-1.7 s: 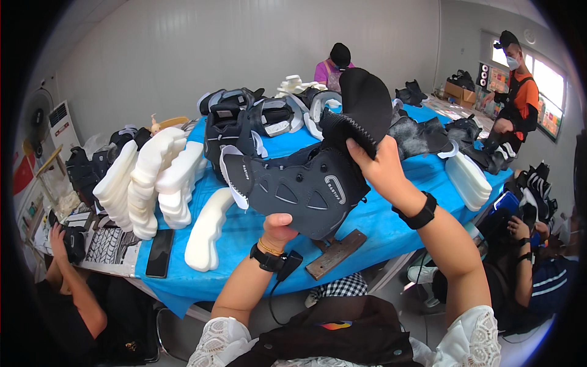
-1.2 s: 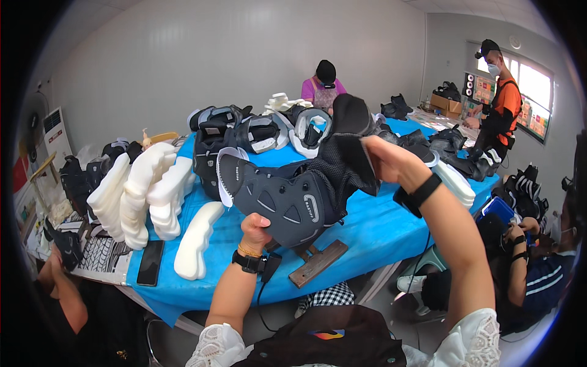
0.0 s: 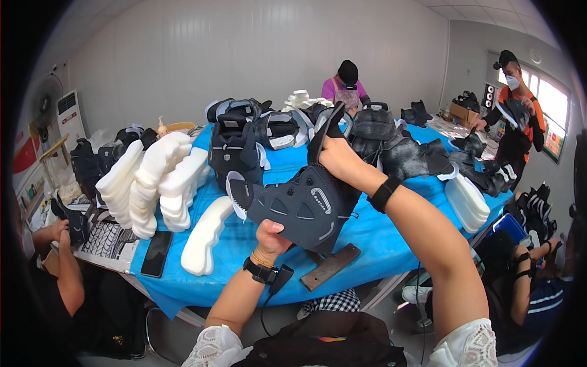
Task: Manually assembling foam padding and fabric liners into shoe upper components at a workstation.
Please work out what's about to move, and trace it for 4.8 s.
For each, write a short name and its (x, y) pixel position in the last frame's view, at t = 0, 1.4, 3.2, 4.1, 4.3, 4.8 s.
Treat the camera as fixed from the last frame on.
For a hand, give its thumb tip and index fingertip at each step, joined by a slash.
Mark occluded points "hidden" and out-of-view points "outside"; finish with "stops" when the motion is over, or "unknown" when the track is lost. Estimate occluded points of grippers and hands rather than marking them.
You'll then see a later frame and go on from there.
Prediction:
dark gray shoe upper with black liner: (301, 197) (297, 199) (289, 198) (290, 195) (292, 194) (286, 201)
left hand: (274, 224)/(294, 192) (279, 239)/(296, 208) (264, 229)/(282, 191) (264, 223)/(276, 188) (263, 223)/(278, 186) (252, 220)/(263, 185)
right hand: (317, 153)/(316, 148) (326, 162)/(327, 164) (317, 175)/(318, 173) (324, 164)/(325, 163) (327, 157)/(325, 159) (322, 171)/(321, 176)

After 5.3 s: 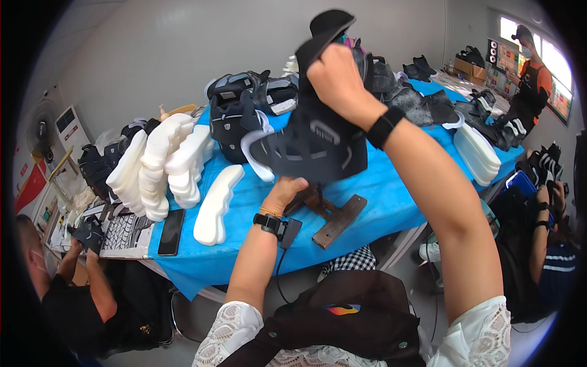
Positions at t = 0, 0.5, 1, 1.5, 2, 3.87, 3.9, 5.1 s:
dark gray shoe upper with black liner: (314, 133) (376, 97) (419, 290) (385, 291) (326, 292) (391, 289) (390, 290) (392, 300)
metal stand with H-shaped base and rod: (325, 211) (315, 193) (309, 187) stops
left hand: (314, 182)/(315, 162) (314, 172)/(310, 162) (271, 240)/(314, 258) (338, 333)/(305, 289) (336, 321)/(344, 321) (339, 305)/(336, 280) (338, 304)/(336, 280) (350, 315)/(361, 301)
right hand: (322, 53)/(321, 57) (465, 24)/(440, 9) (496, 243)/(495, 218) (398, 279)/(395, 259) (419, 297)/(407, 289) (457, 270)/(431, 265) (456, 271)/(432, 264) (410, 274)/(392, 266)

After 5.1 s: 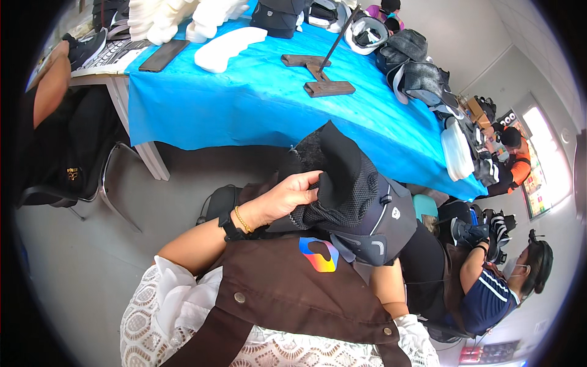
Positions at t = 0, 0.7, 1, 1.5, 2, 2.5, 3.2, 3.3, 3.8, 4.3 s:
dark gray shoe upper with black liner: (362, 202) (356, 201) (346, 209) (356, 191) (354, 205) (353, 206) (318, 196) (321, 190) (340, 171) (312, 189)
left hand: (323, 193)/(336, 184) (318, 251)/(323, 246) (319, 260)/(325, 259) (296, 174)/(301, 150) (319, 221)/(326, 184) (307, 227)/(316, 195) (271, 200)/(267, 187) (271, 198)/(265, 188) (273, 164)/(277, 139) (286, 156)/(279, 161)
right hand: (383, 188)/(367, 173) (325, 212)/(310, 183) (311, 214)/(300, 192) (349, 190)/(340, 175) (340, 164)/(332, 163) (346, 193)/(349, 183) (402, 178)/(355, 168) (401, 171)/(357, 162) (367, 218)/(357, 188) (359, 206)/(326, 189)

